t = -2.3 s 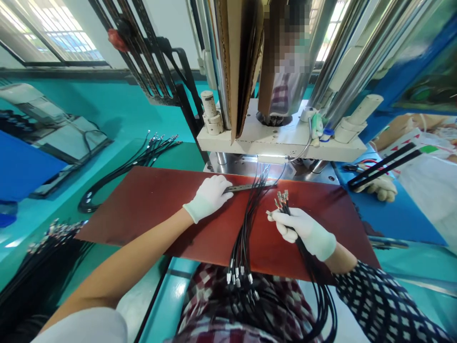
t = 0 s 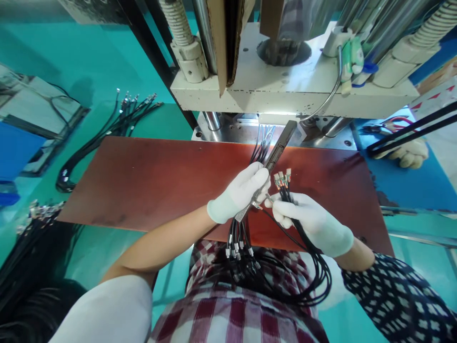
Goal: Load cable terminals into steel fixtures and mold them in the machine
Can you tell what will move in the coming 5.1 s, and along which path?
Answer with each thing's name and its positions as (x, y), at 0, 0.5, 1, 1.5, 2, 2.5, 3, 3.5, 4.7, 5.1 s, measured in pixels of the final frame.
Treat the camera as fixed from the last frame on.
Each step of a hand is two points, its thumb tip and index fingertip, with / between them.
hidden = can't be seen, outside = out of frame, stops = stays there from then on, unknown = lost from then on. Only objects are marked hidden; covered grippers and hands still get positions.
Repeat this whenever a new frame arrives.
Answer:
left hand: (270, 169)/(264, 184) (269, 170)/(262, 188) (266, 168)/(261, 185) (271, 175)/(264, 189) (270, 172)/(263, 187) (273, 179)/(266, 191) (266, 171)/(261, 184) (270, 176)/(265, 190) (272, 181)/(263, 191) (271, 181)/(261, 192)
right hand: (273, 201)/(283, 218) (261, 197)/(266, 205) (280, 189)/(275, 198) (270, 198)/(273, 204) (267, 195)/(280, 209) (267, 196)/(275, 208) (279, 190)/(286, 200) (283, 183)/(285, 199) (273, 190)/(277, 198) (278, 189)/(280, 198)

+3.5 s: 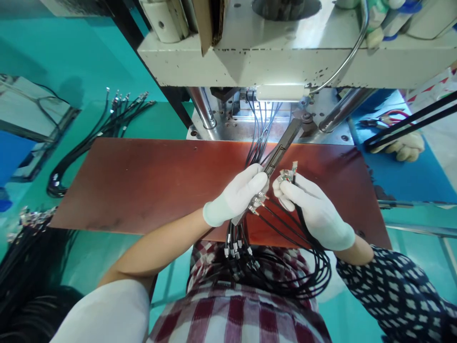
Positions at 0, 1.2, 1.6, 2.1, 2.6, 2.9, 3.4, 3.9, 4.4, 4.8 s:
steel fixture bar: (268, 170) (271, 170) (273, 169) (279, 174) (275, 174) (275, 177) (276, 180) (274, 177) (276, 181) (277, 182)
left hand: (267, 174)/(262, 189) (270, 179)/(260, 189) (268, 179)/(258, 191) (274, 189)/(263, 195) (271, 182)/(265, 194) (274, 183)/(266, 195) (276, 191)/(263, 197) (273, 185)/(264, 195) (275, 188)/(265, 198) (276, 195)/(263, 200)
right hand: (280, 181)/(283, 197) (271, 188)/(275, 196) (276, 187)/(278, 196) (281, 186)/(290, 196) (291, 187)/(284, 183) (293, 177)/(290, 191) (287, 183)/(292, 193) (300, 176)/(294, 173) (294, 179)/(298, 189) (293, 181)/(293, 190)

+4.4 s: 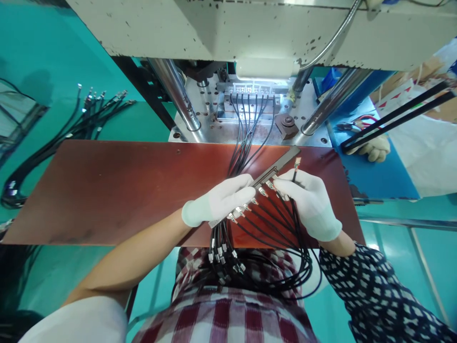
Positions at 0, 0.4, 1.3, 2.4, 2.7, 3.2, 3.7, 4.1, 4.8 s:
bunch of black cables with terminals: (298, 252) (299, 253) (300, 247) (299, 248) (298, 247) (292, 244) (291, 249) (289, 252) (285, 264)
right hand: (275, 181)/(278, 190) (274, 183)/(275, 192) (286, 174)/(284, 186) (284, 180)/(280, 189) (288, 182)/(283, 179) (286, 185)/(287, 178) (279, 190)/(281, 189) (273, 195)/(273, 193) (263, 201)/(267, 208)

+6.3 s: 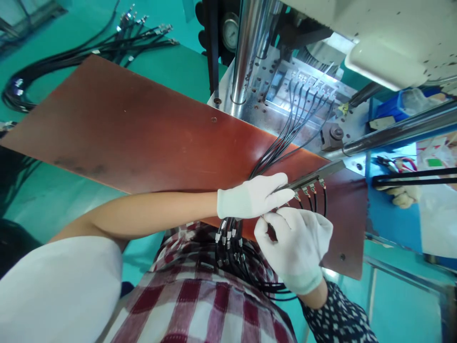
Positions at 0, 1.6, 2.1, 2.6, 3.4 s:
steel fixture bar: (296, 186) (286, 188) stops
steel fixture bar: (313, 84) hidden hidden hidden (276, 136)
bunch of black cables with terminals: (289, 283) (298, 217) stops
bunch of black cables with terminals: (231, 225) (251, 172) (248, 176) (214, 201) (177, 211)
left hand: (293, 192)/(277, 197) (312, 117)/(315, 124) (313, 119)/(314, 127) (306, 156)/(306, 167) (255, 157)/(265, 173)

